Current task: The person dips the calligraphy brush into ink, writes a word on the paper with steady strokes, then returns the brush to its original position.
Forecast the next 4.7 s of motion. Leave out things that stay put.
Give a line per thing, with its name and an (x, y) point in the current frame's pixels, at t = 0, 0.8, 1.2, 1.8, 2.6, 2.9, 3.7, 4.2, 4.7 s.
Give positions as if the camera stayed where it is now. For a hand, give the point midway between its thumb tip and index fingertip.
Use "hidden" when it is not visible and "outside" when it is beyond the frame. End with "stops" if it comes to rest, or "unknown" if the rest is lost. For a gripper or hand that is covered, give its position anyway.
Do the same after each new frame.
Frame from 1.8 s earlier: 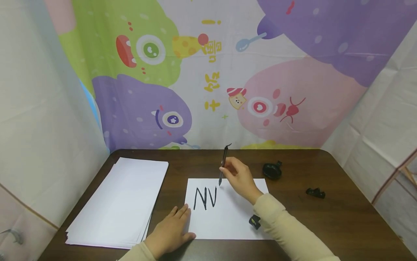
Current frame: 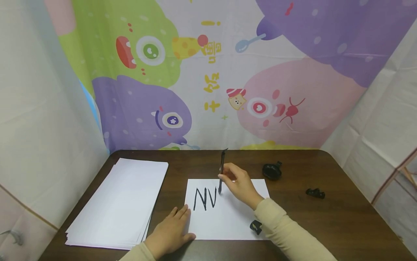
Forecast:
black calligraphy brush: (222, 173) (221, 178) (221, 180) (221, 183) (228, 173) (232, 168) stops
right hand: (217, 172) (217, 177) (217, 179) (217, 181) (224, 171) (227, 167) (224, 165) (223, 166) (224, 168)

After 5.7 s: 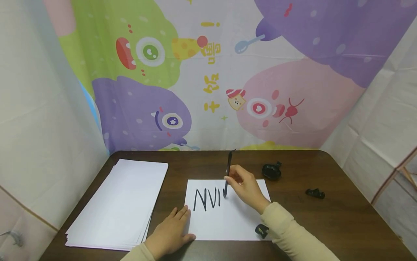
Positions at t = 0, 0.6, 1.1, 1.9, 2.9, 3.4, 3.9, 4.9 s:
black calligraphy brush: (227, 175) (228, 178) (227, 183) (233, 168) (232, 166) (233, 167) (233, 170) (230, 177)
right hand: (223, 174) (223, 178) (223, 182) (229, 167) (228, 164) (228, 166) (229, 168) (225, 175)

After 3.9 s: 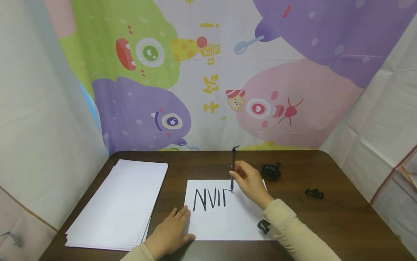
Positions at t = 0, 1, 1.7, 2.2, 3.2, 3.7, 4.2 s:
black calligraphy brush: (233, 170) (229, 177) (224, 181) (224, 179) (252, 161) (251, 164) (250, 166)
right hand: (228, 168) (225, 175) (220, 179) (220, 177) (246, 160) (245, 163) (244, 164)

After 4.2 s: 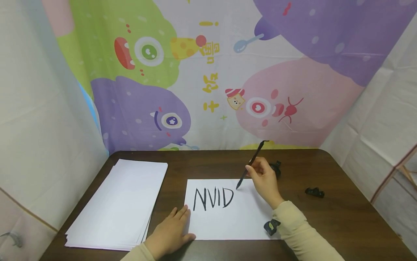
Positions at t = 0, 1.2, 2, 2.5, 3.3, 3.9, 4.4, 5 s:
black calligraphy brush: (250, 165) (247, 169) (245, 173) (244, 176) (245, 176) (254, 165) (255, 163) (251, 166)
right hand: (244, 164) (242, 168) (240, 172) (239, 174) (239, 174) (248, 165) (248, 162) (245, 165)

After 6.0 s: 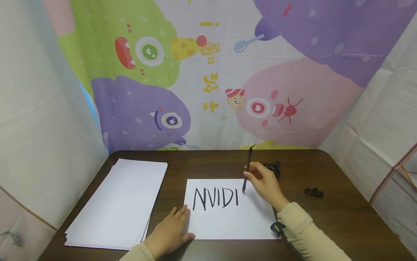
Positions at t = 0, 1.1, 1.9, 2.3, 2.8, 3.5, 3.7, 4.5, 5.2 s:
black calligraphy brush: (247, 170) (246, 176) (245, 180) (250, 171) (255, 164) (255, 166) (255, 167) (255, 171) (257, 176)
right hand: (241, 169) (240, 176) (240, 179) (244, 170) (249, 163) (248, 165) (248, 166) (249, 170) (252, 175)

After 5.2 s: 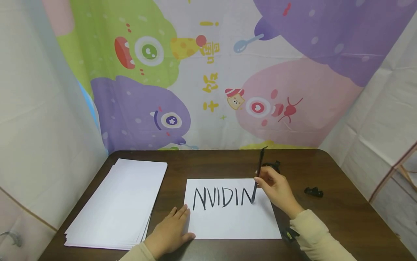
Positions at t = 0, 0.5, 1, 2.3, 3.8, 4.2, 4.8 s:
black calligraphy brush: (257, 176) (259, 179) (262, 171) (253, 170) (258, 166) (263, 162) (274, 155)
right hand: (252, 175) (253, 178) (254, 170) (246, 169) (252, 165) (257, 161) (267, 152)

